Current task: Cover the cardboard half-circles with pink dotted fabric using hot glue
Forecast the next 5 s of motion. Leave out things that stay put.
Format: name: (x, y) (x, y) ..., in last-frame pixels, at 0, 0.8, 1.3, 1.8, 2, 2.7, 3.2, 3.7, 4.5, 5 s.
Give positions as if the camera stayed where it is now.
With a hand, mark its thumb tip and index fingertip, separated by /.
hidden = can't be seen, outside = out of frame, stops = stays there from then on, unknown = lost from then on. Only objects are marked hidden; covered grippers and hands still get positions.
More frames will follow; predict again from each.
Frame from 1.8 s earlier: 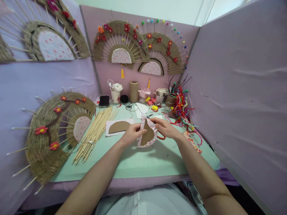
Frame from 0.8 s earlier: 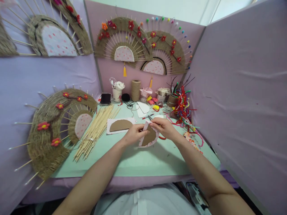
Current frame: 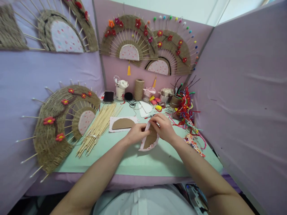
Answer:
cardboard half-circle wrapped in pink dotted fabric: (150, 137) (151, 137) (152, 136) (153, 135) (151, 135) (151, 130) (144, 125) (145, 126) (150, 125) (148, 124)
left hand: (149, 132)/(149, 133) (150, 134)/(150, 136) (151, 133)/(150, 135) (152, 131)/(151, 133) (151, 131)/(150, 133) (150, 125)/(149, 126) (143, 118)/(141, 117) (145, 120)/(143, 119) (148, 122)/(147, 114) (150, 125)/(150, 115)
right hand: (152, 121)/(149, 122) (150, 124)/(151, 126) (153, 122)/(153, 126) (156, 120)/(154, 125) (153, 123)/(153, 125) (156, 119)/(153, 122) (150, 121)/(147, 121) (149, 121)/(147, 122) (154, 116)/(151, 119) (153, 120)/(156, 117)

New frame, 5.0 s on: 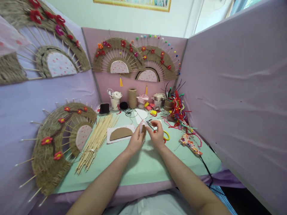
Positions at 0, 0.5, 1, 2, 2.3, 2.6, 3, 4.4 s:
cardboard half-circle wrapped in pink dotted fabric: (143, 130) (144, 131) (143, 134) (143, 142) (140, 141) (138, 140) (140, 140) (144, 145)
floral-patterned hot glue gun: (191, 145) (191, 145) (191, 145) (191, 145) (191, 145) (191, 140) (190, 141) (162, 137)
left hand: (145, 132)/(145, 122) (145, 134)/(147, 122) (146, 132)/(146, 124) (148, 133)/(149, 125) (145, 128)/(147, 129) (143, 128)/(144, 129) (145, 130)/(147, 129) (150, 137)/(151, 132)
right hand: (147, 126)/(151, 123) (147, 127)/(145, 125) (146, 129)/(146, 125) (149, 125)/(148, 128) (160, 126)/(159, 127) (186, 142)/(189, 139) (185, 141)/(187, 140) (158, 141)/(155, 145)

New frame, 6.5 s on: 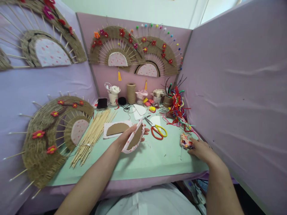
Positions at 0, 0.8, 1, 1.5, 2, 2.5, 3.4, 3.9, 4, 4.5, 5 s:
cardboard half-circle wrapped in pink dotted fabric: (135, 138) (141, 142) (139, 142) (134, 144) (134, 143) (133, 139) (139, 122) (138, 124) (138, 124) (125, 115) (120, 113)
left hand: (138, 126)/(145, 125) (148, 134)/(149, 128) (144, 131)/(149, 128) (139, 131)/(149, 136) (139, 129)/(150, 135) (136, 125)/(148, 133) (130, 118)/(132, 119) (129, 118)/(130, 121) (129, 118)/(130, 120) (134, 121)/(134, 122) (128, 119)/(128, 118)
right hand: (189, 148)/(188, 139) (149, 127)/(148, 130) (155, 124)/(152, 124) (144, 129)/(145, 132) (146, 127)/(147, 133) (144, 125)/(143, 131) (148, 119)/(149, 125) (149, 119)/(149, 124) (149, 119)/(149, 124) (142, 124)/(141, 126) (157, 132)/(159, 132)

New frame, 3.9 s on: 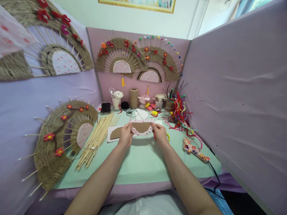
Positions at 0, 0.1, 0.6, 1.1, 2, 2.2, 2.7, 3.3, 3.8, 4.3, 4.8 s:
cardboard half-circle wrapped in pink dotted fabric: (142, 128) (142, 127) (129, 119) (124, 117) (122, 116) (123, 116) (125, 116) (127, 117) (127, 117) (130, 117) (139, 127)
scissors with red and yellow handles: (165, 135) (165, 135) (165, 135) (157, 133) (145, 132) (146, 132) (148, 131) (149, 131) (150, 132) (154, 128) (156, 128)
left hand: (133, 122)/(134, 125) (133, 121)/(134, 124) (138, 125)/(138, 126) (132, 123)/(132, 122) (131, 122)/(130, 122) (132, 123)/(132, 123) (133, 124)/(133, 123) (134, 124)/(134, 124) (135, 124)/(135, 124) (135, 128)/(135, 127) (142, 138)/(143, 133)
right hand: (152, 123)/(152, 128) (152, 123)/(152, 128) (146, 128)/(144, 130) (160, 136)/(162, 137) (147, 139)/(148, 130) (147, 138)/(148, 130) (148, 137)/(149, 132) (149, 135)/(151, 133) (150, 135)/(152, 136) (151, 132)/(153, 133) (151, 134)/(154, 130)

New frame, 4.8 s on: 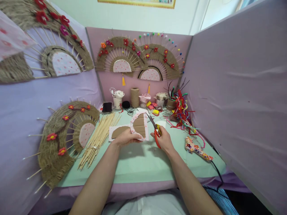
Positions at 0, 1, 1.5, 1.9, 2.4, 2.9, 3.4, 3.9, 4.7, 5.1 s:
cardboard half-circle wrapped in pink dotted fabric: (140, 126) (140, 127) (125, 115) (128, 116) (129, 119) (130, 120) (129, 120) (129, 120) (132, 125) (138, 127)
scissors with red and yellow handles: (156, 128) (161, 127) (155, 129) (155, 130) (154, 130) (153, 131) (153, 132) (153, 133) (158, 132) (162, 136)
left hand: (143, 137)/(144, 133) (136, 129)/(137, 118) (126, 118)/(125, 120) (127, 119)/(125, 117) (128, 120)/(129, 118) (128, 121)/(130, 120) (127, 121)/(128, 119) (126, 121)/(128, 120) (130, 126)/(131, 122) (136, 129)/(136, 125)
right hand: (152, 133)/(155, 129) (156, 129)/(157, 129) (152, 133)/(153, 133) (151, 134)/(153, 133) (150, 136)/(152, 134) (150, 137)/(152, 136) (150, 137)/(152, 137) (151, 138)/(153, 139) (159, 135)/(162, 135) (149, 131)/(150, 123)

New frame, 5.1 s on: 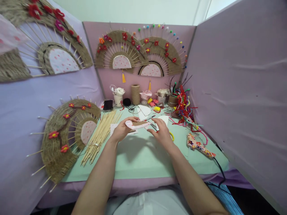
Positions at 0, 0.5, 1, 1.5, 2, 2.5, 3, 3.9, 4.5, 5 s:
cardboard half-circle wrapped in pink dotted fabric: (138, 124) (137, 122) (136, 127) (136, 130) (141, 122) (143, 120) (146, 127) (141, 118) (147, 122) (144, 117)
left hand: (136, 126)/(137, 122) (127, 116)/(126, 113) (128, 118)/(129, 115) (130, 120)/(129, 119) (134, 119)/(134, 119) (141, 124)/(142, 124) (143, 126)/(144, 126) (135, 120)/(137, 118) (140, 125)/(142, 118) (145, 128)/(145, 128)
right hand: (149, 128)/(150, 120) (146, 124)/(144, 124) (144, 128)/(142, 128) (143, 129)/(143, 130) (148, 122)/(146, 122) (142, 124)/(142, 125) (151, 119)/(151, 118) (147, 144)/(145, 144) (151, 122)/(148, 123) (149, 122)/(146, 122)

